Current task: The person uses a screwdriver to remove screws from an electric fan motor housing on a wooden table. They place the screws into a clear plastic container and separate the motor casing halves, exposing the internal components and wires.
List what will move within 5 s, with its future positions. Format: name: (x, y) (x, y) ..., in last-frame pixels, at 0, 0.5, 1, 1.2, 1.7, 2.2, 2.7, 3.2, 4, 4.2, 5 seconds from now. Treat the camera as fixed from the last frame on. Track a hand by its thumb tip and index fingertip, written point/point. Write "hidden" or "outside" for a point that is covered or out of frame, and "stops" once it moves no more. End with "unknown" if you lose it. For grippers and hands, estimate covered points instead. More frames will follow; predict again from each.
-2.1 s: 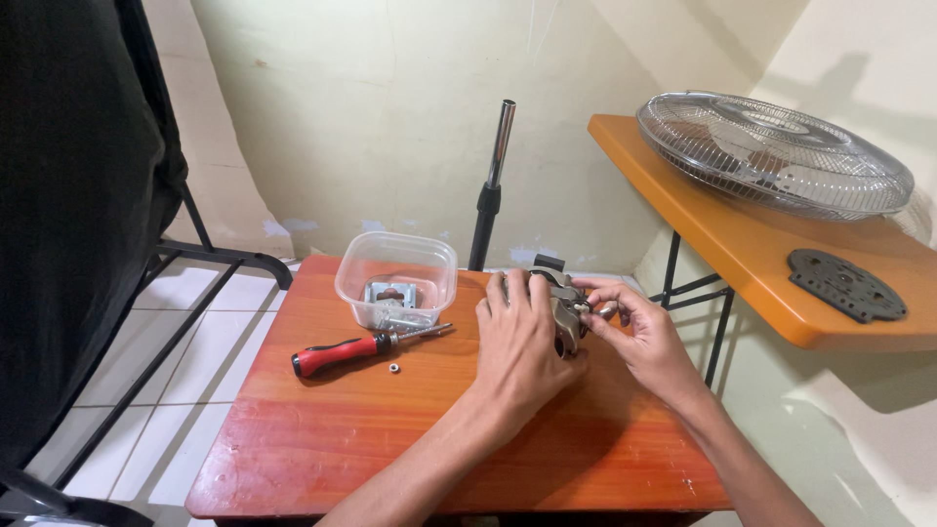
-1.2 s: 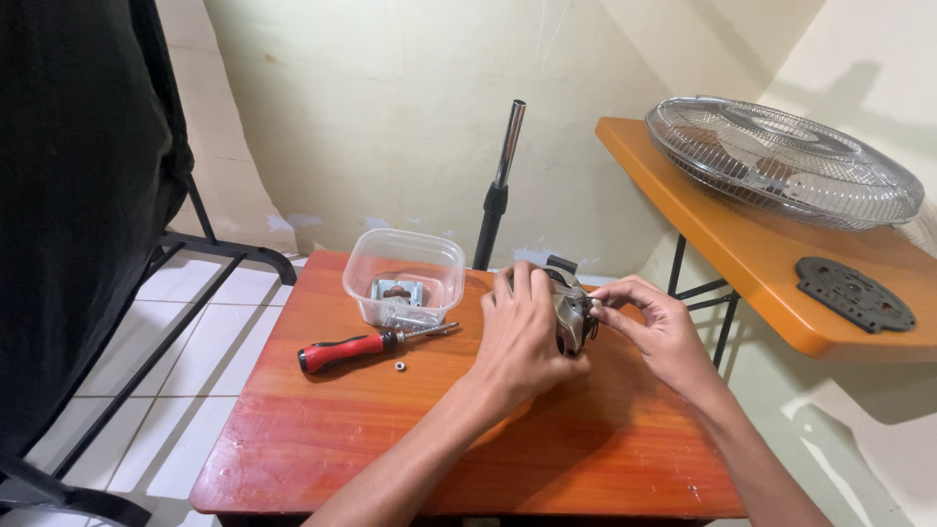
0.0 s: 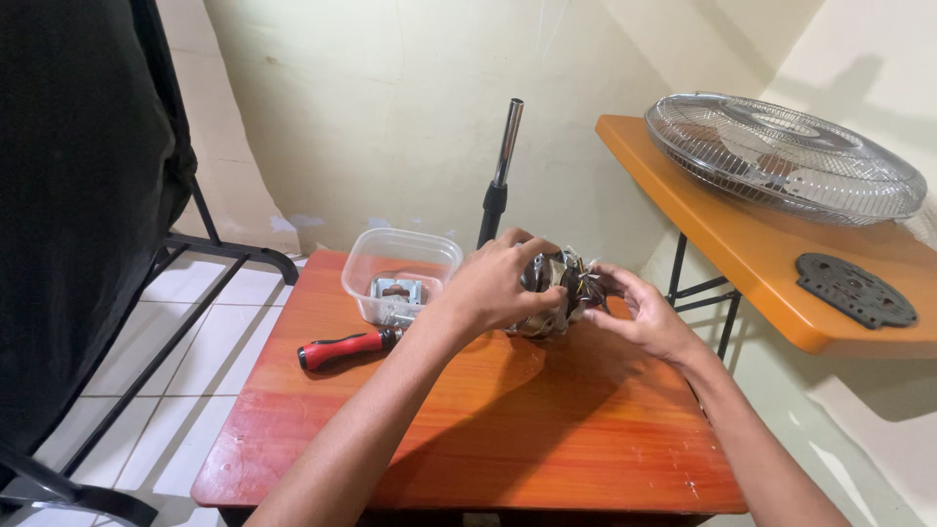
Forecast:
metal fan motor with wires: (550, 294) (544, 283) (553, 293) (553, 291) (557, 292) (555, 290) (546, 266) (541, 233) (549, 249) (538, 307) (529, 330)
left hand: (560, 296)/(552, 249) (554, 291)/(544, 238) (559, 323)/(546, 248) (557, 323)/(538, 250) (580, 322)/(536, 268) (577, 337)/(534, 248) (576, 307)/(533, 231) (580, 264)/(521, 199) (585, 300)/(539, 199) (558, 367)/(541, 268) (527, 380)/(526, 281)
right hand: (593, 310)/(587, 272) (593, 290)/(588, 251) (593, 337)/(584, 262) (603, 321)/(587, 260) (581, 299)/(579, 283) (590, 310)/(576, 270) (606, 281)/(589, 254) (588, 233)/(582, 206) (673, 277)/(654, 231) (655, 358)/(630, 314) (565, 353)/(568, 311)

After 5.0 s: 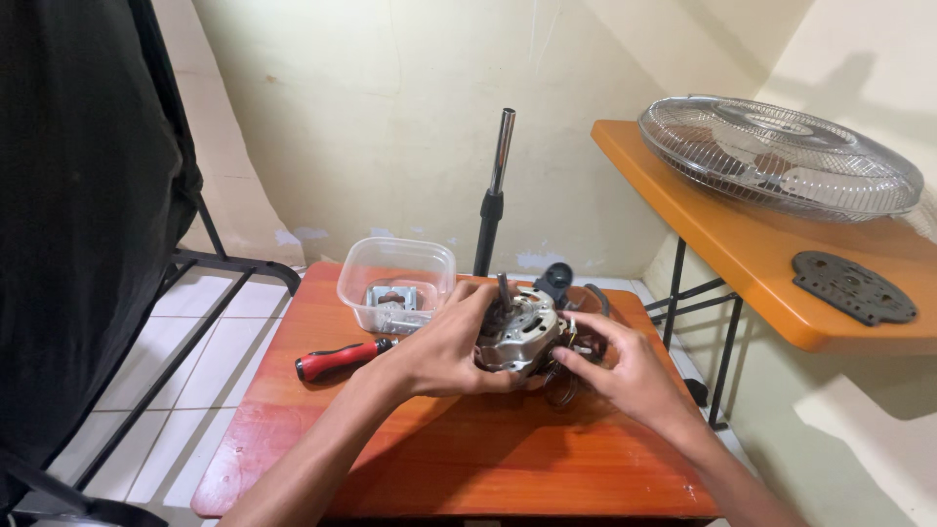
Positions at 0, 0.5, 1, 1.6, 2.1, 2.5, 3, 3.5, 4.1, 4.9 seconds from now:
metal fan motor with wires: (521, 334) (521, 319) (537, 319) (546, 322) (542, 322) (525, 326) (522, 325) (521, 327) (510, 325) (538, 337)
left hand: (519, 383)/(516, 286) (520, 340)/(533, 278) (543, 340)/(542, 284) (570, 332)/(553, 276) (563, 325)/(560, 286) (548, 322)/(560, 287) (544, 324)/(546, 283) (555, 328)/(536, 297) (531, 307)/(522, 275) (520, 322)/(557, 288)
right hand: (557, 356)/(560, 314) (570, 319)/(560, 296) (580, 314)/(575, 305) (577, 328)/(568, 309) (575, 326)/(566, 316) (566, 325)/(565, 314) (574, 322)/(568, 309) (584, 325)/(564, 313) (565, 322)/(562, 314) (578, 328)/(567, 297)

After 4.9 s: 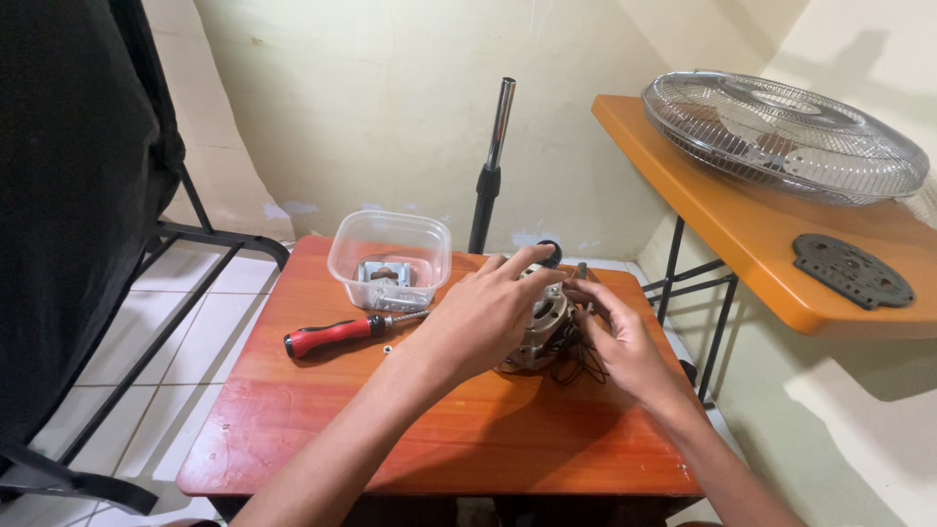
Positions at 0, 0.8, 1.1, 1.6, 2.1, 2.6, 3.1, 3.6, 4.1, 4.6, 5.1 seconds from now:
metal fan motor with wires: (539, 325) (513, 324) (535, 321) (533, 334) (509, 372) (509, 372) (532, 430) (522, 399) (533, 363) (547, 331) (536, 328)
red and black screwdriver: (351, 329) (393, 324) (396, 313) (423, 282) (449, 289) (451, 236) (440, 237) (432, 225) (464, 280) (506, 307) (505, 249)
left hand: (521, 309)/(560, 274) (390, 335)/(378, 325) (405, 330)/(387, 313) (435, 295)/(433, 284) (453, 308)/(465, 282) (474, 255)/(462, 235) (479, 262)/(471, 247) (473, 247)/(454, 222) (511, 315)/(502, 287) (550, 306)/(518, 283) (542, 274)/(516, 249)
right hand: (578, 316)/(568, 284) (486, 278)/(509, 218) (540, 277)/(534, 266) (564, 283)/(543, 283) (564, 282)/(528, 283) (536, 328)/(520, 323) (565, 452)/(545, 391) (544, 405)/(524, 333) (544, 372)/(535, 298) (544, 329)/(540, 266) (532, 321)/(541, 265)

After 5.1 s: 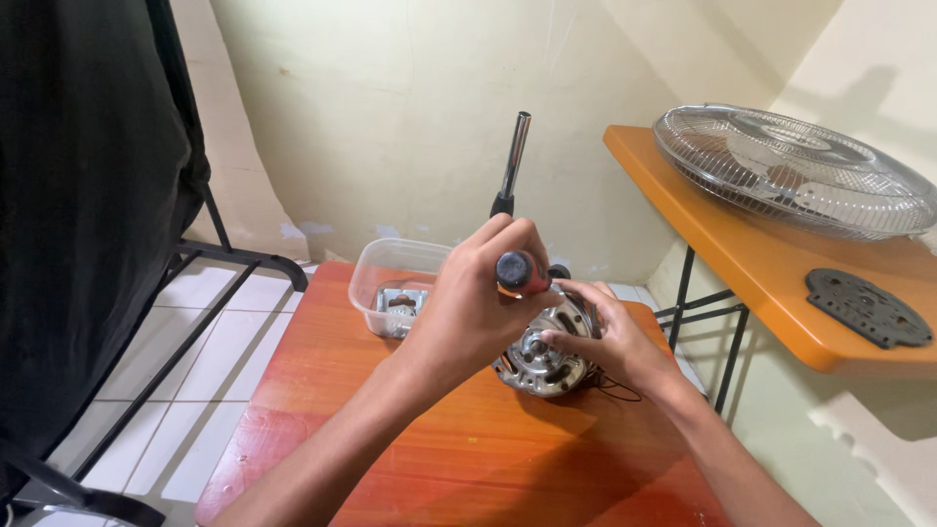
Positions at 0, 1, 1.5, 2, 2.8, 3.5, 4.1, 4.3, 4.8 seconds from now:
metal fan motor with wires: (549, 348) (549, 341) (538, 343) (540, 339) (534, 332) (534, 331) (533, 334) (538, 336) (544, 333)
red and black screwdriver: (523, 275) (511, 286) (507, 291) (513, 289) (523, 287) (513, 282) (517, 289) (476, 294) (532, 297)
left hand: (556, 296)/(532, 271) (500, 316)/(496, 310) (507, 312)/(459, 319) (469, 309)/(470, 310) (492, 329)/(472, 317) (506, 304)/(466, 298) (503, 310)/(478, 294) (525, 299)/(497, 309) (497, 328)/(487, 325)
right hand: (544, 340)/(553, 283) (539, 339)/(559, 284) (531, 345)/(553, 287) (533, 337)/(562, 285) (521, 333)/(564, 281) (525, 331)/(565, 280) (526, 338)/(563, 281) (529, 337)/(568, 283) (532, 331)/(565, 281)

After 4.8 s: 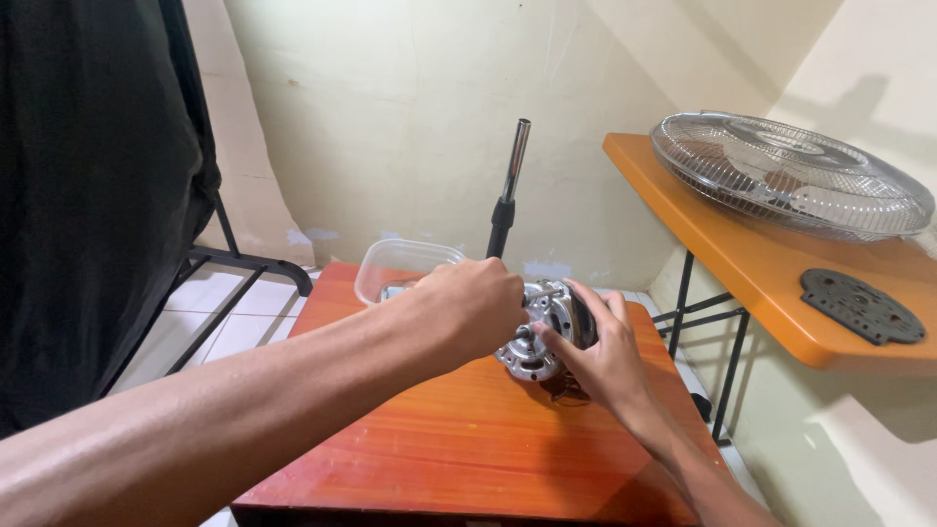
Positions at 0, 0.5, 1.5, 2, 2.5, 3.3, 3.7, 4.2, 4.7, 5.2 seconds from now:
red and black screwdriver: (533, 299) hidden hidden hidden hidden (512, 287) (511, 295) (513, 287) (527, 296) (526, 304)
left hand: (499, 328)/(490, 326) (484, 317)/(491, 292) (530, 316)/(487, 320) (547, 296)/(476, 325) (498, 291)/(500, 281) (510, 293)/(477, 285) (520, 320)/(500, 285) (513, 304)/(487, 288) (511, 296)/(487, 280) (526, 299)/(500, 286)
right hand: (534, 331)/(566, 284) (536, 328)/(567, 285) (536, 328)/(574, 282) (534, 328)/(574, 282) (542, 338)/(572, 282) (539, 341)/(568, 289) (539, 344)/(565, 288) (541, 346)/(569, 289) (543, 342)/(574, 290) (546, 349)/(576, 293)

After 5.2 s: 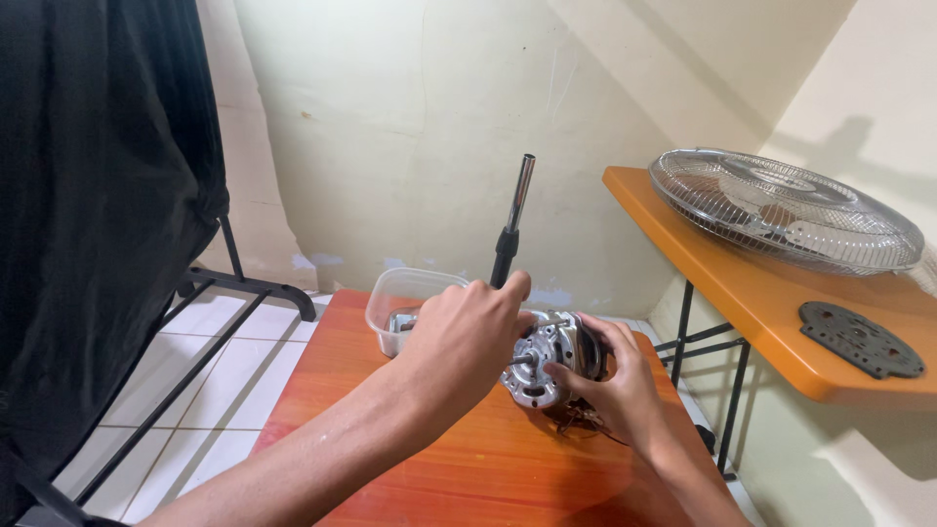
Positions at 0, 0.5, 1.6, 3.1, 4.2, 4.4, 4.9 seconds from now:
metal fan motor with wires: (550, 360) (552, 360) (553, 363) (552, 370) (547, 369) (544, 370) (534, 371)
red and black screwdriver: (529, 328) (525, 324) (517, 331) (548, 295) (540, 293) (529, 295) (453, 307)
left hand: (529, 323)/(504, 310) (518, 330)/(494, 332) (505, 345)/(508, 328) (563, 323)/(543, 315) (563, 325)/(526, 324) (559, 324)/(522, 325) (483, 331)/(454, 337)
right hand: (547, 372)/(576, 317) (548, 373)/(578, 317) (554, 374)/(571, 311) (582, 323)/(569, 312) (583, 319)/(569, 305) (577, 316)/(563, 302) (511, 329)/(503, 317)

